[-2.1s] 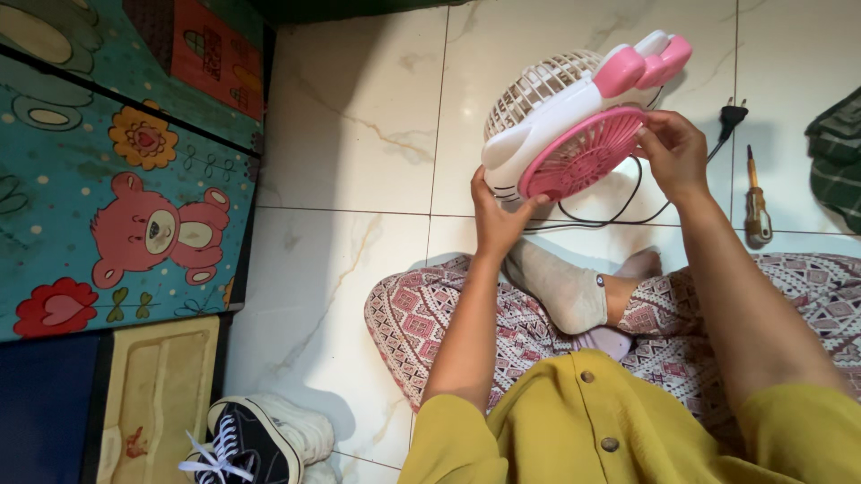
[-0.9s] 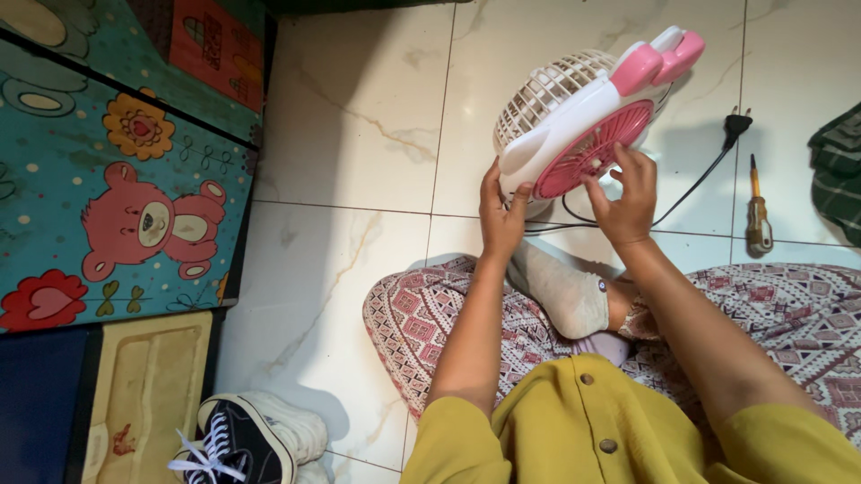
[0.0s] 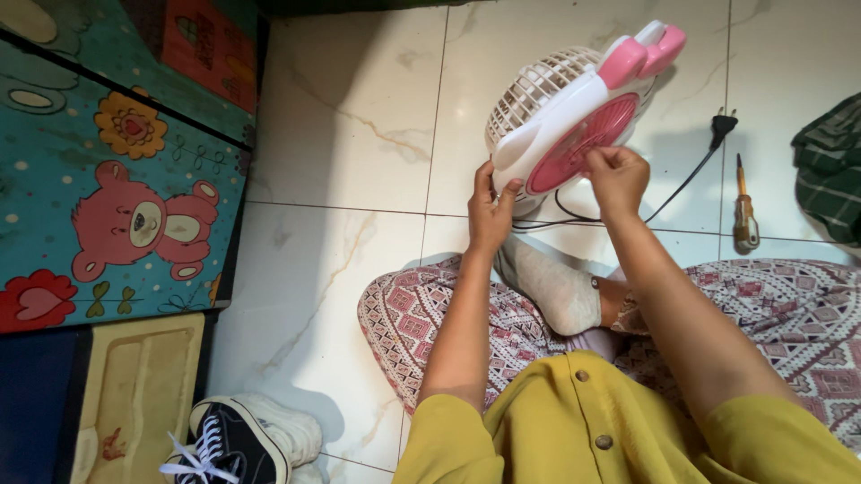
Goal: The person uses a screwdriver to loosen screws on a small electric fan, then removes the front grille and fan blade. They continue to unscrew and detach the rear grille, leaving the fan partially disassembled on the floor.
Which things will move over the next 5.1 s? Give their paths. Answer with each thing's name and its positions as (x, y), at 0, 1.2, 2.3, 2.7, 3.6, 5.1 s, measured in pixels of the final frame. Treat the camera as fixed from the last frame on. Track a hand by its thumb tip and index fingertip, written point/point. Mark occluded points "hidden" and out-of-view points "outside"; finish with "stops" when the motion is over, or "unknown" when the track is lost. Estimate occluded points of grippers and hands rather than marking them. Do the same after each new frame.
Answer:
pink and white electric fan: (572, 117) (571, 115) (561, 105) (579, 100) (576, 103) (573, 112)
left hand: (518, 179)/(499, 159) (519, 177)/(501, 157) (518, 171)/(499, 154) (560, 163)/(497, 112) (551, 156)/(520, 117) (529, 155)/(515, 118)
right hand: (589, 152)/(588, 155) (591, 145)/(579, 154) (583, 139)/(579, 147) (582, 165)/(604, 129) (587, 150)/(581, 165) (586, 156)/(596, 157)

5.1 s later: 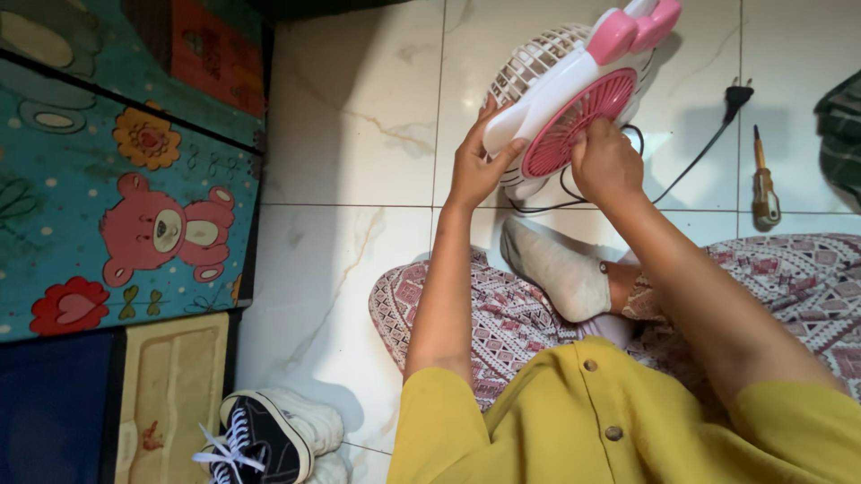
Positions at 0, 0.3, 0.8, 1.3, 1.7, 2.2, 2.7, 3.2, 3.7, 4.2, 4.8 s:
pink and white electric fan: (566, 97) (568, 99) (574, 101) (565, 98) (569, 110) (591, 106) (607, 128) (602, 143) (605, 149) (603, 145) (608, 140)
orange-shafted screwdriver: (763, 181) (763, 181) (763, 181) (766, 165) (779, 99) (691, 126) (738, 15) (689, 39) (642, 97) (577, 177) (493, 170)
left hand: (522, 142)/(508, 106) (520, 141)/(508, 108) (505, 139)/(496, 125) (532, 154)/(520, 156) (590, 192)/(576, 178) (451, 166)/(455, 159) (481, 160)/(482, 152) (510, 169)/(520, 172) (523, 177)/(527, 185) (522, 175)/(527, 171) (527, 178)/(525, 167)
right hand: (584, 141)/(595, 140) (584, 134)/(581, 141) (662, 165)/(680, 161) (745, 200)/(787, 186) (759, 135)/(776, 133) (627, 144)/(670, 123) (710, 64)/(706, 58) (666, 61)/(675, 71) (710, 63)/(711, 65) (629, 189)/(614, 176) (527, 161)/(524, 143)

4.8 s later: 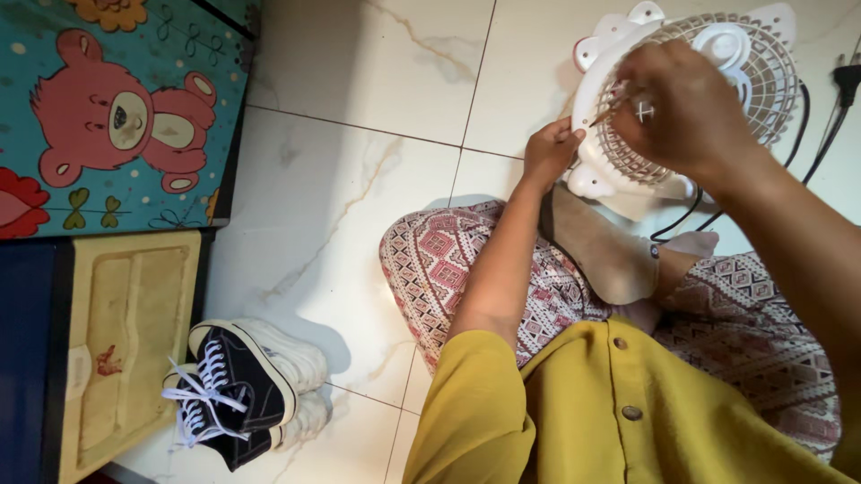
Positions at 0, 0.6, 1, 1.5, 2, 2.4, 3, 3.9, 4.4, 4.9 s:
pink and white electric fan: (689, 101) (698, 102) (694, 99) (724, 69) (724, 96) (741, 90) (750, 88) (739, 86) (738, 99) (722, 89)
orange-shafted screwdriver: (612, 106) (607, 104) (626, 100) (663, 87) (641, 100) (665, 79) (670, 88) (671, 95) (665, 84) (638, 75)
left hand: (581, 133)/(579, 120) (594, 124)/(599, 115) (581, 127)/(573, 105) (648, 98)/(658, 84) (608, 126)/(613, 92) (608, 102)/(607, 81) (614, 119)/(619, 82) (621, 127)/(618, 94) (623, 122)/(622, 89) (604, 113)/(606, 84)
right hand: (626, 106)/(631, 81) (578, 118)/(626, 98) (596, 123)/(636, 96) (660, 110)/(653, 69) (630, 129)/(621, 87) (647, 117)/(648, 68) (634, 104)/(656, 76) (627, 108)/(659, 77) (625, 105)/(654, 85) (609, 97)/(641, 73)

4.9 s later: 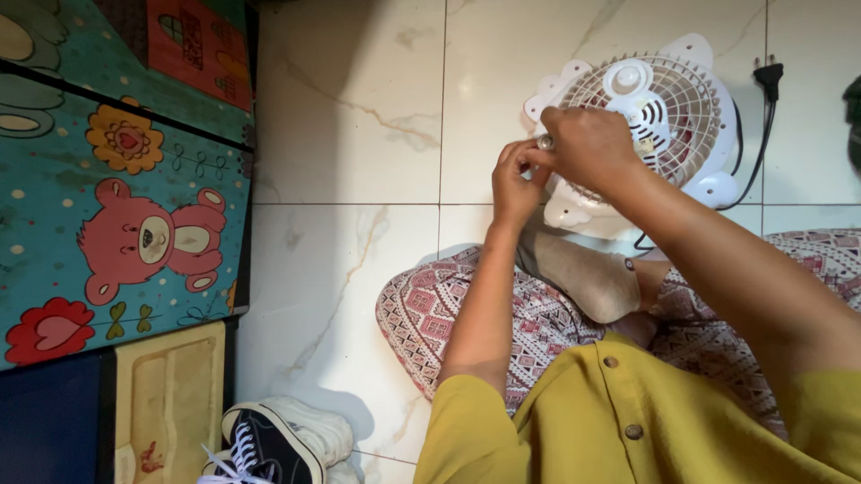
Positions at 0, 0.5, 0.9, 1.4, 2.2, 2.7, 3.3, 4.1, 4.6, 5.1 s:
left hand: (543, 164)/(538, 141) (542, 163)/(539, 143) (545, 158)/(545, 150) (547, 158)/(539, 138) (551, 160)/(548, 145) (553, 161)/(554, 156) (545, 164)/(549, 145) (549, 164)/(547, 146) (549, 160)/(549, 150) (549, 164)/(555, 149)
right hand: (532, 158)/(556, 134) (533, 161)/(543, 129) (526, 154)/(551, 126) (529, 157)/(547, 130) (534, 150)/(560, 135) (536, 150)/(564, 135) (543, 172)/(533, 136) (547, 153)/(548, 136) (547, 171)/(545, 141) (549, 163)/(533, 143)

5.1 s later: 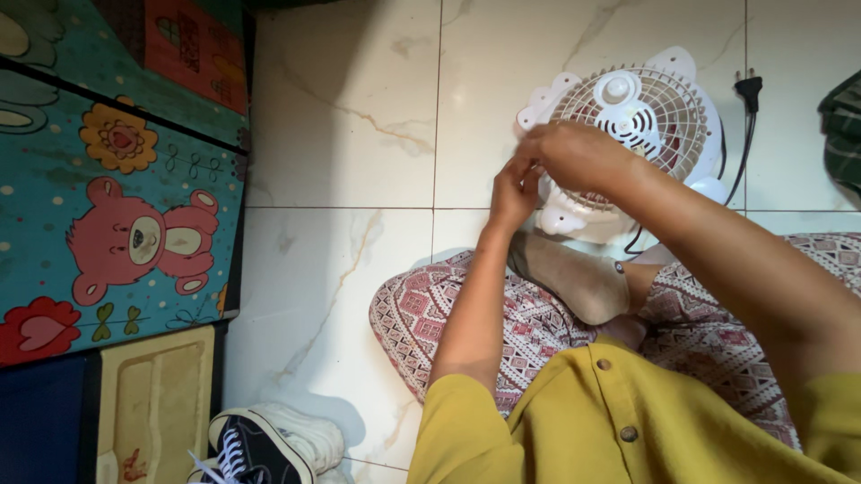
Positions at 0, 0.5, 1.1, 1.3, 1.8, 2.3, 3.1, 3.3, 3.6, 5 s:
orange-shafted screwdriver: hidden hidden hidden hidden hidden hidden (583, 196) (578, 199) (562, 206) (575, 204)
left hand: (536, 168)/(542, 153) (536, 167)/(537, 147) (541, 172)/(532, 143) (535, 165)/(536, 150) (536, 166)/(536, 152) (529, 167)/(533, 151) (543, 209)/(528, 189) (551, 213)/(538, 191) (545, 216)/(530, 195) (573, 222)/(576, 196)
right hand: (537, 165)/(520, 147) (543, 163)/(523, 154) (527, 159)/(549, 148) (526, 169)/(530, 148) (527, 174)/(516, 138) (524, 169)/(509, 139) (578, 205)/(582, 185) (570, 210)/(569, 189) (559, 218)/(555, 198) (558, 223)/(574, 197)

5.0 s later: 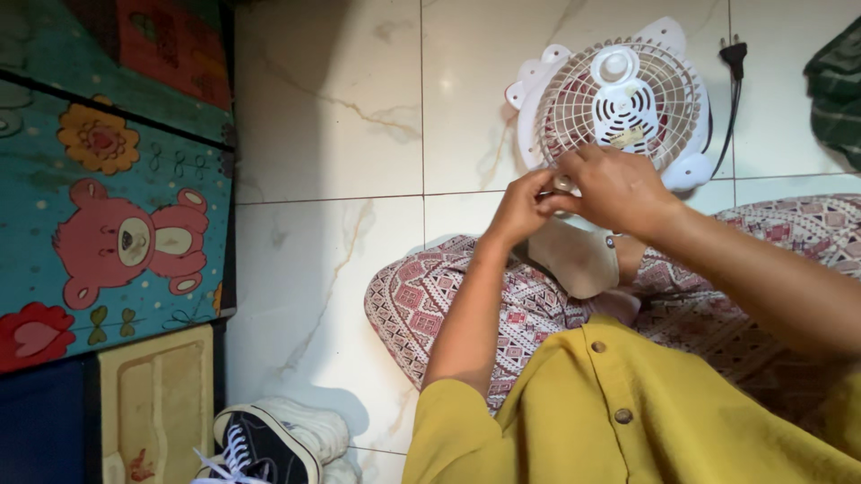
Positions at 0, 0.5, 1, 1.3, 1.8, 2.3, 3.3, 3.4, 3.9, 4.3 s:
right hand: (545, 205)/(560, 177) (559, 208)/(561, 179) (569, 200)/(551, 182) (553, 207)/(567, 172) (561, 207)/(574, 175) (552, 189)/(578, 166) (555, 201)/(577, 175) (550, 202)/(574, 171) (550, 202)/(563, 173) (552, 187)/(581, 169)

